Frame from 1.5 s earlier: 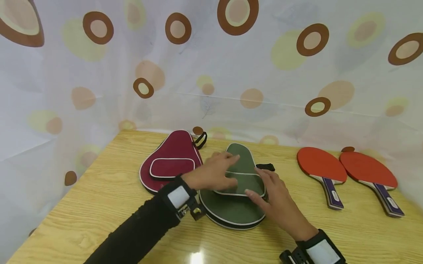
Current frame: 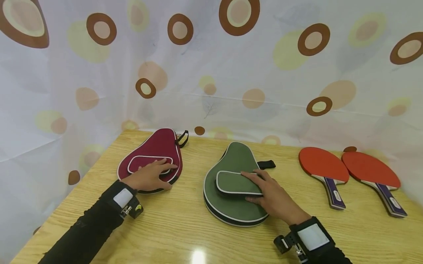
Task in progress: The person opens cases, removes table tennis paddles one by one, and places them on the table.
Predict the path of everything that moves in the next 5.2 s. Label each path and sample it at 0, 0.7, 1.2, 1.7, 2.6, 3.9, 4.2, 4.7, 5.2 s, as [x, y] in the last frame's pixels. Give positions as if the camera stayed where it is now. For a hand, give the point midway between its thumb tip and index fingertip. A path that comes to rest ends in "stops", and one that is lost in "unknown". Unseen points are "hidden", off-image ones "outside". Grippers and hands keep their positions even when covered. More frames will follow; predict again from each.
maroon paddle case: [153, 159] [126, 157] [115, 156] stops
left hand: [181, 175] [158, 169] [146, 169] [158, 164] [231, 214] [217, 208] [222, 201] [213, 188] [208, 178]
right hand: [247, 183] [247, 183] [247, 183] [248, 184] [238, 183] [231, 197] [227, 196] [219, 186] [217, 180]

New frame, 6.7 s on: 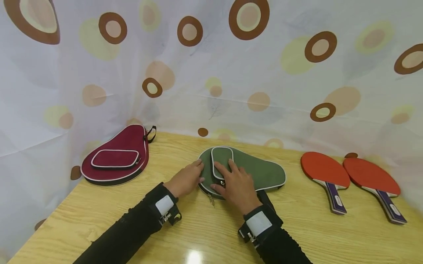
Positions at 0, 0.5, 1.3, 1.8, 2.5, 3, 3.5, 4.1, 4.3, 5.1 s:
left hand: [209, 170] [216, 198] [208, 191] [207, 191] [201, 186] [205, 187] stops
right hand: [219, 172] [217, 169] [218, 173] [219, 174] [221, 177] [220, 171] [224, 165] [226, 169] [227, 170] [235, 176]

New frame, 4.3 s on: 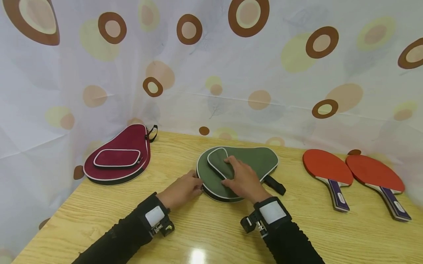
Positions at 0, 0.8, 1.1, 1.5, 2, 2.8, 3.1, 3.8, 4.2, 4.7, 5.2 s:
green paddle case: [233, 172] [232, 173] [232, 174] [232, 174] [233, 173] [234, 174] [234, 175] [236, 178] stops
right hand: [228, 169] [236, 174] [231, 173] [225, 169] [227, 170] [234, 170] [237, 171] [241, 175] [243, 178] [242, 178] [228, 175]

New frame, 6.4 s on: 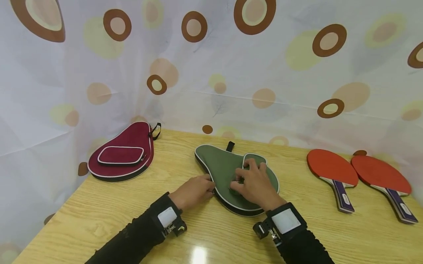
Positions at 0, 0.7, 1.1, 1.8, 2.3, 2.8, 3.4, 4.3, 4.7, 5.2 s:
green paddle case: [241, 178] [240, 176] [239, 175] [239, 175] [239, 175] [237, 174] [235, 172] stops
left hand: [217, 191] [221, 193] [227, 193] [236, 204] [223, 195] [224, 188] [219, 173] [219, 177] [223, 181] [227, 192]
right hand: [240, 181] [240, 170] [241, 169] [241, 168] [243, 170] [244, 170] [245, 168] [247, 170] stops

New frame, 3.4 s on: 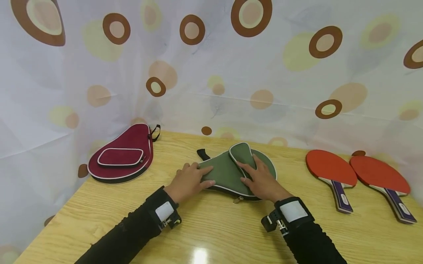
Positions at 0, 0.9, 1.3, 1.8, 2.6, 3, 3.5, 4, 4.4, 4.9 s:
left hand: [218, 173] [218, 177] [221, 181] [226, 192] [234, 191] [235, 191] [239, 191] stops
right hand: [244, 169] [246, 171] [247, 172] [248, 169] [247, 165] [262, 160] [263, 167] [260, 168] stops

